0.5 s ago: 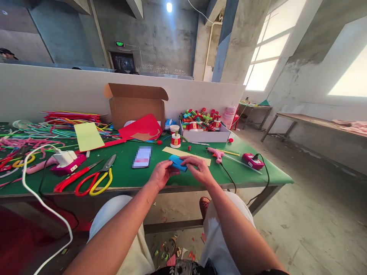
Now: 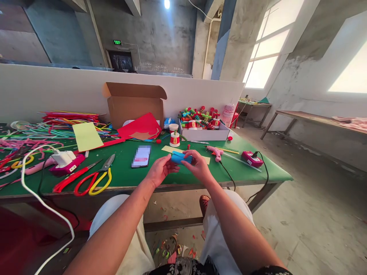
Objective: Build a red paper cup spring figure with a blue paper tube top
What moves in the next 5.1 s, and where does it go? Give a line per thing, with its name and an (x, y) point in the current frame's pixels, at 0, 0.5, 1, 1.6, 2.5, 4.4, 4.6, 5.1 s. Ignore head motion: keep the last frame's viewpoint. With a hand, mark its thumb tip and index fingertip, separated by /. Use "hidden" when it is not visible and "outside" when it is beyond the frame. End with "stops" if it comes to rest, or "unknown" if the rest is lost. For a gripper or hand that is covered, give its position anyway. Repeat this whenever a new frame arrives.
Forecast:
blue paper sheet: (181, 158) (176, 164) (188, 156) (179, 160) (178, 164) (180, 169) (174, 159) (172, 158)
left hand: (173, 155)/(176, 159) (171, 160)/(171, 162) (173, 156)/(171, 155) (175, 160)/(171, 160) (174, 166)/(169, 165) (185, 166)/(182, 171) (173, 160)/(171, 160) (162, 157)/(169, 157)
right hand: (181, 162)/(183, 160) (184, 169)/(176, 162) (188, 158)/(190, 156) (183, 161)/(183, 155) (184, 161)/(181, 158) (180, 179)/(172, 167) (192, 155)/(184, 149) (186, 153)/(185, 153)

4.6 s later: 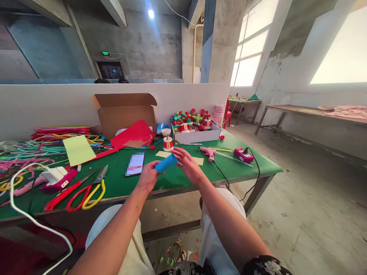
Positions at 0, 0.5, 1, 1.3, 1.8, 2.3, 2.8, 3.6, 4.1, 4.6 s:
blue paper sheet: (166, 163) (164, 162) (172, 162) (172, 159) (161, 125) (167, 132) (167, 131) (185, 155) (184, 159) (182, 158)
left hand: (166, 164)/(164, 164) (154, 163)/(161, 162) (161, 162)/(166, 160) (161, 159)/(162, 163) (161, 126)/(157, 128) (166, 133)/(162, 135) (165, 133)/(162, 135) (181, 160)/(177, 165) (181, 165)/(178, 168) (181, 164)/(176, 169)
right hand: (181, 157)/(175, 152) (178, 156)/(178, 156) (179, 159)/(181, 164) (179, 156)/(178, 161) (179, 147)/(174, 155) (172, 151)/(167, 162) (169, 153)/(165, 165) (190, 160)/(187, 144) (182, 163)/(178, 148) (192, 152)/(188, 149)

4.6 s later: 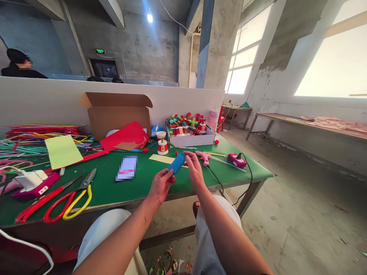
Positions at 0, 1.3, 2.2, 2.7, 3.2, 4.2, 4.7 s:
blue paper sheet: (177, 163) (173, 174) (173, 169) (176, 170) (175, 174) (175, 173) (175, 170)
left hand: (176, 168)/(170, 173) (168, 169)/(160, 175) (169, 169)/(166, 164) (166, 164)/(167, 163) (169, 169)/(168, 171) stops
right hand: (187, 156)/(183, 153) (183, 172)/(177, 172) (184, 168)/(179, 163) (187, 171)/(177, 167) (184, 173)/(176, 171) (182, 173)/(178, 172) (183, 171)/(183, 169)

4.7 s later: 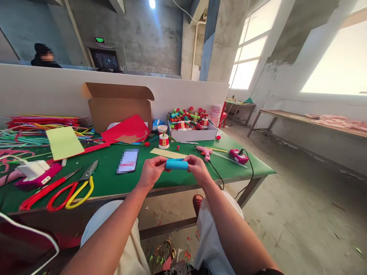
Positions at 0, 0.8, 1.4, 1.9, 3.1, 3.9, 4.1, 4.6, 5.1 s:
blue paper sheet: (177, 164) (175, 166) (172, 160) (177, 162) (175, 169) (235, 162) (232, 162) (241, 158) (240, 157)
pink hot glue gun: (205, 151) (205, 151) (205, 151) (205, 151) (205, 151) (205, 151) (207, 152) (206, 149) (163, 136)
left hand: (172, 162)/(171, 163) (173, 167)/(176, 161) (171, 163)/(172, 161) (178, 167)/(179, 165) (173, 163)/(177, 162) (202, 152)/(200, 152) (210, 159)/(204, 149) (206, 153)/(203, 145) (167, 140)/(160, 134)
right hand: (184, 166)/(185, 163) (183, 163)/(180, 164) (175, 161)/(175, 147) (173, 158)/(174, 152) (168, 174)/(170, 169) (233, 156)/(236, 156) (230, 156)/(231, 155) (241, 154)/(241, 153) (240, 153)/(242, 152)

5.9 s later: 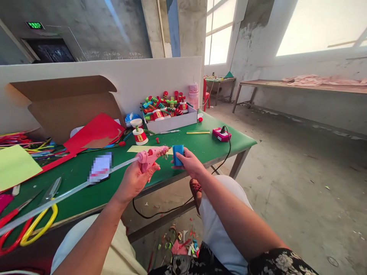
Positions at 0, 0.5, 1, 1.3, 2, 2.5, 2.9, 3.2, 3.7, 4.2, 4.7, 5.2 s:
pink hot glue gun: (151, 156) (152, 157) (152, 157) (151, 156) (151, 156) (152, 158) (153, 157) (155, 160) (156, 160) (157, 160) stops
left hand: (159, 163)/(158, 158) (160, 164)/(159, 160) (159, 163)/(159, 157) (159, 163)/(159, 156) (159, 163)/(158, 158) (160, 165)/(159, 158) (160, 165)/(158, 158) (162, 167)/(157, 164) (162, 167)/(158, 164) (163, 167)/(159, 163) (164, 169)/(158, 168) (165, 169)/(160, 167)

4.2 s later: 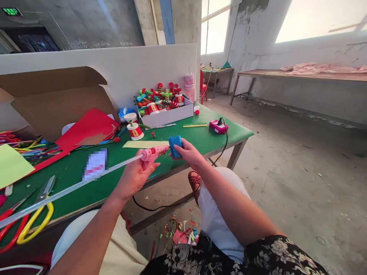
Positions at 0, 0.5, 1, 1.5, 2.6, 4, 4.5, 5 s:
blue paper sheet: (175, 147) (177, 146) (178, 145) (179, 144) (180, 143) (182, 141) (186, 139) hidden
pink hot glue gun: (153, 154) (153, 155) (155, 156) (157, 158) (158, 159) (158, 157) (151, 153) (184, 126)
left hand: (159, 161)/(156, 157) (160, 163)/(154, 163) (161, 163)/(157, 161) (163, 166)/(157, 164) (163, 166)/(157, 165) (162, 166)/(156, 165) (159, 158)/(159, 153) (182, 131)/(179, 118)
right hand: (172, 145)/(173, 143) (173, 144)/(174, 143) (174, 143)/(174, 141) (175, 143)/(175, 141) (177, 141)/(177, 139) (178, 138)/(179, 137) (183, 135)/(184, 135) unknown

